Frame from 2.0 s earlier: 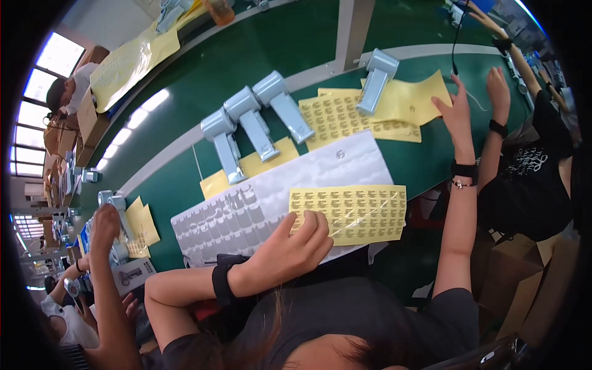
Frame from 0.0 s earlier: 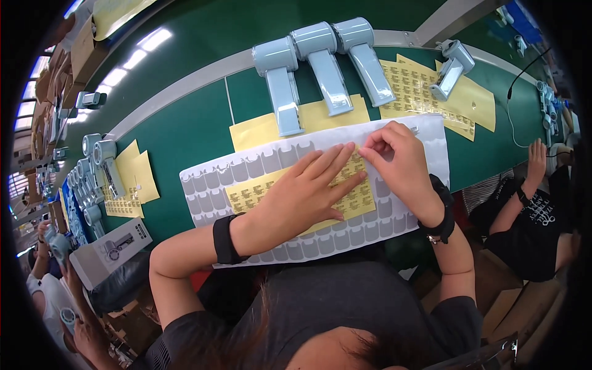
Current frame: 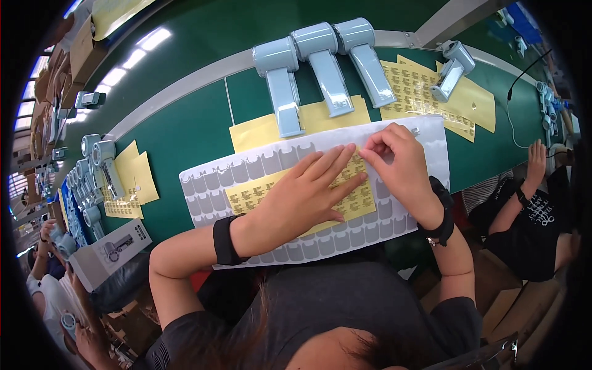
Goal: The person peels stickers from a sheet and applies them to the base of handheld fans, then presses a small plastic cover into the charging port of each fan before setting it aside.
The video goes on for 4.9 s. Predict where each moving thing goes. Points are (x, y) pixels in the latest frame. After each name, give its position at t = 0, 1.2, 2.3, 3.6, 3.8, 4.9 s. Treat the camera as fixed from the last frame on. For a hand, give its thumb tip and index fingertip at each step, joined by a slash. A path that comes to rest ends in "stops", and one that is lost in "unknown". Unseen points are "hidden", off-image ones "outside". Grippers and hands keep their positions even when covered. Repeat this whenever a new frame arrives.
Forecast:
bunch of three light blue fans: (323, 68) (323, 68) (310, 2) outside outside hidden
light blue handheld fan: hidden (103, 172) (103, 172) (103, 172) (103, 172) (104, 153)
left hand: (338, 219)/(364, 175) (282, 123)/(263, 123) outside (331, 209)/(345, 179) (308, 187)/(306, 152) (117, 152)/(103, 154)
right hand: (364, 152)/(371, 147) (301, 117)/(307, 109) (327, 1)/outside (355, 149)/(364, 135) (379, 151)/(382, 144) (407, 117)/(405, 116)

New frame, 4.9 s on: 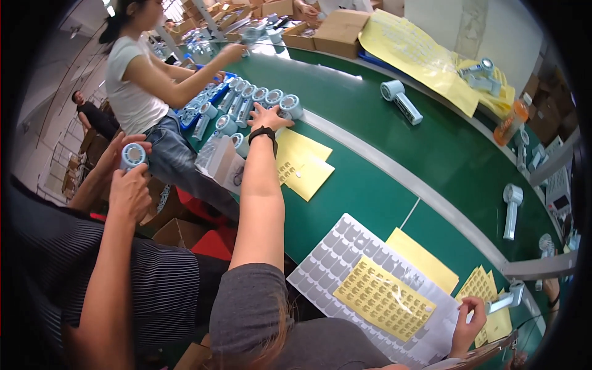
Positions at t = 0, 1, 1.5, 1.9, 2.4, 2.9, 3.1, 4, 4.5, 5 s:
light blue handheld fan: (286, 112) (462, 250) (467, 252) (470, 263) (459, 279) (454, 292) (455, 290) (457, 297) (454, 306) (455, 318)
light blue handheld fan: (270, 104) (451, 231) (451, 242) stops
light blue handheld fan: (256, 102) (448, 208) (450, 217) stops
light blue handheld fan: (401, 101) (401, 101) (401, 101) (401, 101) (444, 128) (512, 218) (498, 256) (487, 270) (487, 270) hidden
gray cover sticker: hidden hidden hidden hidden hidden hidden hidden hidden (429, 336) (456, 331)
left hand: (294, 125)/(279, 108) (439, 265)/(442, 242) (435, 243)/(456, 238) (443, 280)/(469, 282) (433, 308)/(461, 290) (429, 315)/(459, 297) (430, 314)/(461, 294) (450, 315)/(476, 289) (441, 324)/(472, 298) (430, 347)/(466, 315)
right hand: (465, 304)/(465, 303) (460, 242)/(482, 226) (470, 244)/(485, 229) (483, 228)/(484, 221) (454, 147)/(461, 140) (509, 248)/(497, 241) (485, 280)/(482, 273) (422, 333)/(430, 327) (426, 336)/(433, 336) (462, 331)/(481, 318)

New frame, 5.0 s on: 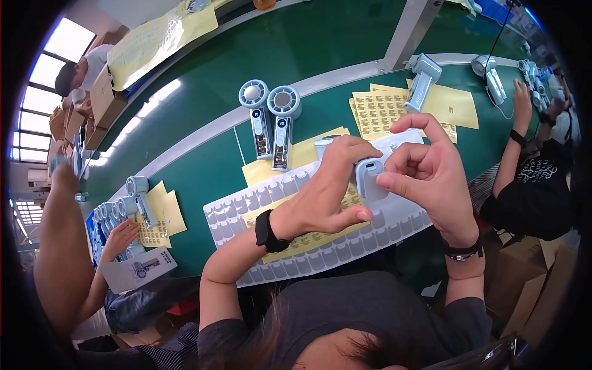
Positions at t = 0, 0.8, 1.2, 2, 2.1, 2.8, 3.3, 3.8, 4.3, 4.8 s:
light blue handheld fan: (363, 172) (365, 174) (366, 176) (340, 94) stops
light blue handheld fan: (282, 123) (282, 123) (282, 123) (282, 123) (284, 127) (282, 117) (308, 123) (329, 145) stops
gray cover sticker: hidden hidden hidden hidden hidden (400, 212) (398, 168) (341, 151) stops
left hand: (373, 223)/(375, 154) (378, 216)/(378, 155) (384, 213)/(381, 159) (317, 120)/(333, 110) (277, 126)/(300, 117) (266, 156)/(287, 148) (312, 120)/(308, 101) (355, 185)/(343, 135) (357, 182)/(344, 136) (352, 177)/(345, 140)
right hand: (381, 177)/(391, 140) (382, 177)/(404, 142) (378, 182)/(409, 148) (388, 218)/(386, 208) (387, 220)/(384, 208) (404, 210)/(409, 209) (403, 161)/(410, 151) (344, 142)/(360, 111) (346, 144)/(364, 113) (344, 151)/(365, 121)

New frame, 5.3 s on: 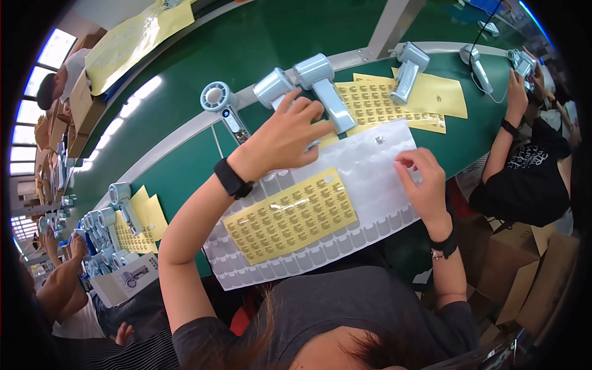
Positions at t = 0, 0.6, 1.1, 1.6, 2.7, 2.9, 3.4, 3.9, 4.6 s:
light blue handheld fan: (225, 111) (225, 111) (239, 119) (269, 150) (278, 153) (278, 153) (279, 153) (251, 132) (253, 115)
gray cover sticker: hidden hidden (420, 177) (284, 154) (291, 157) (289, 158) (289, 157) hidden hidden
left hand: (315, 144)/(324, 127) (232, 152)/(247, 135) (262, 136)/(254, 107) (309, 187)/(293, 134) (314, 191)/(301, 142) (314, 189)/(302, 141) (312, 184)/(302, 141) (294, 156)/(290, 139) (314, 226)/(325, 201)
right hand: (399, 164)/(403, 157) (419, 192)/(420, 184) (419, 179)/(425, 173) (287, 148)/(295, 104) (290, 150)/(304, 108) (291, 152)/(304, 110) (291, 153)/(303, 113) (333, 132)/(343, 115) (335, 183)/(339, 177)

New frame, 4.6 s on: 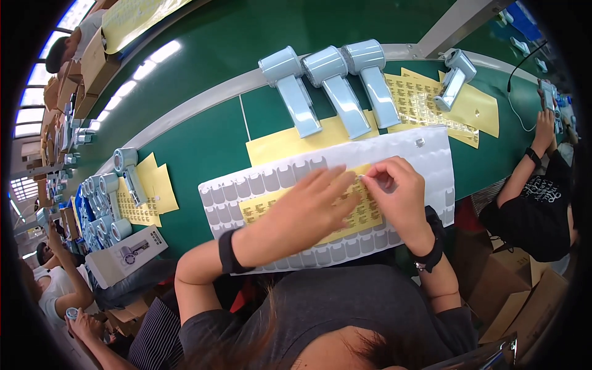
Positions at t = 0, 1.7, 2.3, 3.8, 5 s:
right hand: (367, 178)/(373, 173) (339, 136)/(348, 128) (318, 117)/(327, 111) (369, 119)/(375, 114) (367, 197)/(373, 192)

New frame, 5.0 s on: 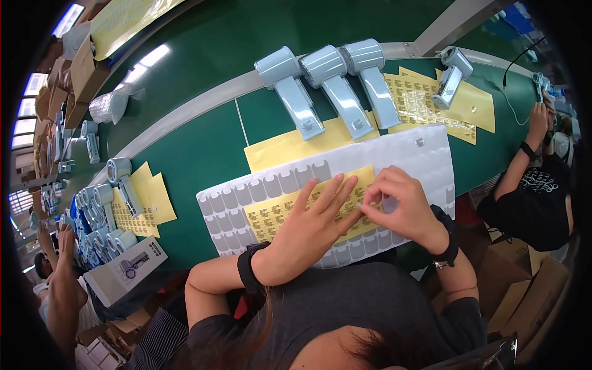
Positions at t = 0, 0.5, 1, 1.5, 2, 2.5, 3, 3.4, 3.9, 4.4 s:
light blue handheld fan: (373, 80) (373, 80) (373, 80) (373, 80) (373, 80) (360, 62) (357, 3) outside outside outside
light blue handheld fan: (336, 89) (336, 89) (336, 89) (336, 89) (336, 89) (335, 83) (312, 10) (317, 6) stops
light blue handheld fan: (290, 91) (290, 91) (290, 91) (290, 91) (290, 91) (304, 95) (287, 24) (291, 11) stops
light blue handheld fan: (91, 140) (91, 140) (91, 140) (91, 140) (91, 140) (91, 140) (91, 140) (91, 140) (108, 107) (200, 103)
right hand: (369, 199)/(375, 194) (372, 187)/(379, 180) (393, 189)/(399, 183) (398, 110)/(400, 111) (390, 99)/(399, 71) (352, 61)/(371, 18) outside (355, 5)/outside (404, 176)/(412, 171) (407, 153)/(412, 151)

